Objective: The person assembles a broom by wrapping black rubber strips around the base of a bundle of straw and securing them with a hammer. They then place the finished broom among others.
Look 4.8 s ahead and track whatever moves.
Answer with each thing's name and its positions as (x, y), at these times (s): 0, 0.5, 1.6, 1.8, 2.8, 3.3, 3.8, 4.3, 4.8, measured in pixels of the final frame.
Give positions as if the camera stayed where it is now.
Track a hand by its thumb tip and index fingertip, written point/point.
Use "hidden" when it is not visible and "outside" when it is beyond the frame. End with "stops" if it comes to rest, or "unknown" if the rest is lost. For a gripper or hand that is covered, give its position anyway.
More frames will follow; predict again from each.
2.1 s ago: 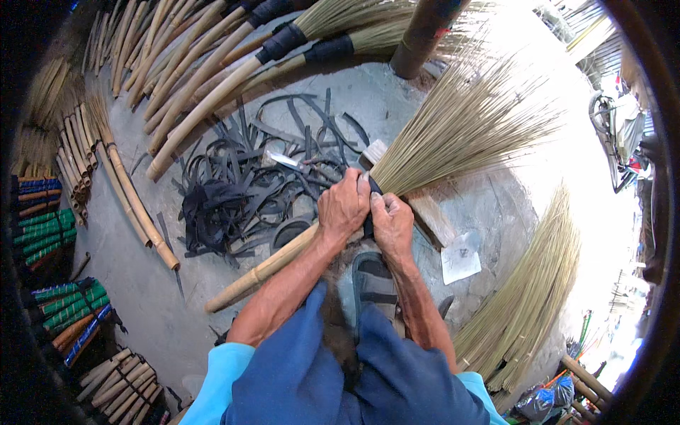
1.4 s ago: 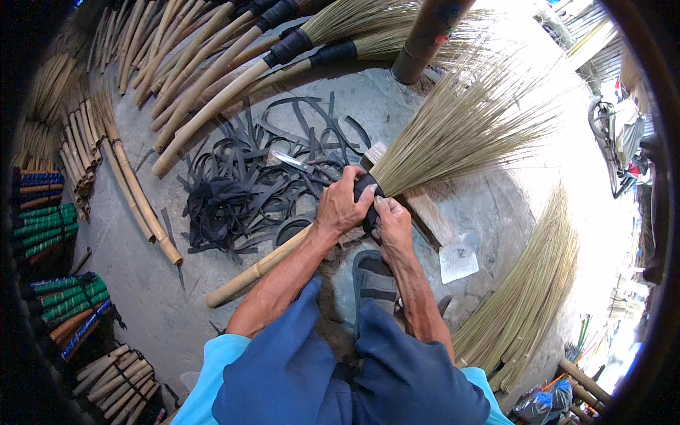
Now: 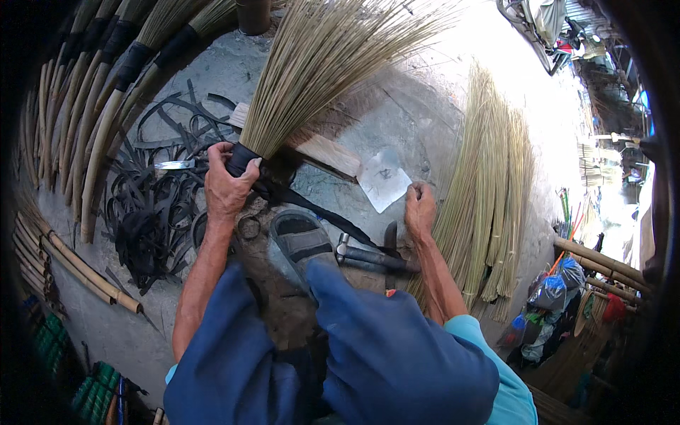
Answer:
wide black rubber strip: (289, 197) (291, 197) (285, 196) (286, 199) (277, 192) (275, 198) (285, 198) (280, 199) (279, 198)
hammer with dark handle: (370, 256) (370, 256) (370, 256) (370, 256) (370, 256) (370, 256) (370, 256) (364, 249) (359, 241)
left hand: (256, 159)/(230, 146) (257, 158)/(230, 145) (265, 160)/(237, 146) (266, 160)/(237, 145) (266, 161)/(241, 140) (264, 162)/(243, 142) (266, 164)/(261, 151) stops
right hand: (410, 188)/(412, 187) (382, 194)/(381, 185) (371, 186)/(372, 182) (364, 177)/(363, 173) (274, 154)/(281, 157) (271, 156)/(280, 156) (266, 157)/(275, 153) (320, 192)/(325, 174) (311, 227)/(320, 217)

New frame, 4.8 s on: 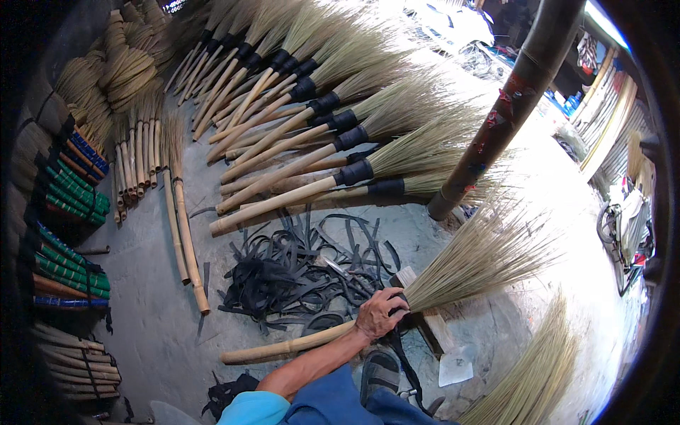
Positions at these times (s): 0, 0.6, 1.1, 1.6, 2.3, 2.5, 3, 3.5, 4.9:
hammer with dark handle: (409, 398) (409, 409) (425, 363) (423, 338) (420, 333) (428, 335) (425, 331) (427, 333) (417, 326)
left hand: (404, 312)/(405, 307) (402, 313)/(403, 307) (402, 311)/(404, 304) (405, 311)/(404, 306) (405, 311)/(404, 305) (405, 311)/(404, 306) (406, 312)/(404, 301) (406, 313)/(403, 291) (398, 314)/(396, 281)
right hand: (386, 371)/(395, 368) (397, 398)/(405, 397) (418, 382)/(425, 380) (411, 359)/(417, 354) (414, 348)/(419, 343) (418, 348)/(423, 343) (418, 347)/(422, 344) (419, 347)/(424, 342) (409, 346)/(415, 342)

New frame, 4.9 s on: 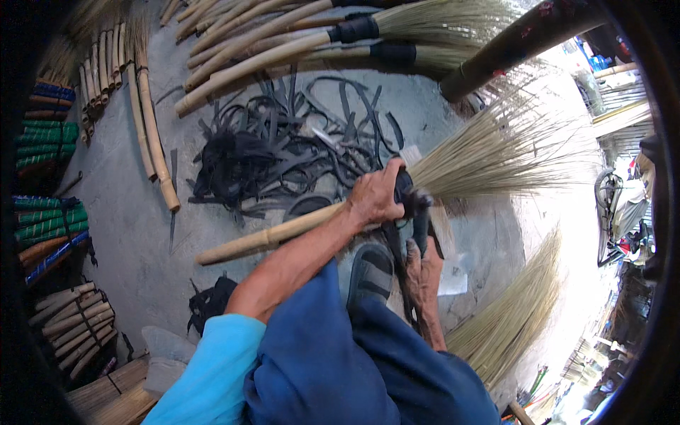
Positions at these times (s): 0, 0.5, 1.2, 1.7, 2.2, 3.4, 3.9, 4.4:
straw broom with bamboo handle: (418, 178) (415, 182) (410, 185) (409, 182) (409, 182) (404, 192) (410, 192) (413, 189)
wide black rubber strip: (391, 232) (389, 230) (386, 223) (386, 223) (386, 223) (382, 218) stops
hammer with dark handle: (421, 223) (416, 263) hidden hidden hidden (414, 311) stops
left hand: (399, 203)/(399, 163) (402, 204)/(401, 164) (293, 235)/(299, 213) (277, 237)/(280, 218) (276, 234)/(280, 217) (375, 218)/(385, 177) (390, 202)/(392, 174) (379, 196)/(375, 183)
right hand: (409, 247)/(416, 241) (406, 275)/(405, 280) (405, 302)/(400, 305) (399, 301)/(396, 302) (397, 306)/(397, 304) (404, 213)/(393, 218) (389, 229)/(373, 239) (382, 228)/(370, 236)

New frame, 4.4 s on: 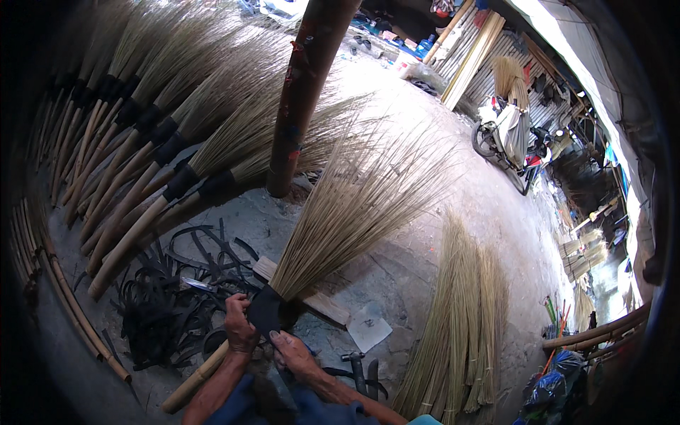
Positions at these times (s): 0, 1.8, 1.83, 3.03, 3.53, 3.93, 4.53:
wide black rubber strip: (269, 320) (276, 336) (276, 336) (276, 327) stops
left hand: (255, 310)/(247, 302) (247, 322)/(244, 311) (246, 322)/(244, 312) (258, 333)/(249, 307) (260, 332)/(247, 304) (263, 327)/(248, 300) (251, 326)/(253, 312)
right hand: (271, 332)/(269, 342) (382, 405)/(381, 395) (370, 396)/(371, 385) (286, 320)/(281, 328) (286, 319)/(285, 324) (281, 316)/(278, 325) (290, 321)/(292, 326)

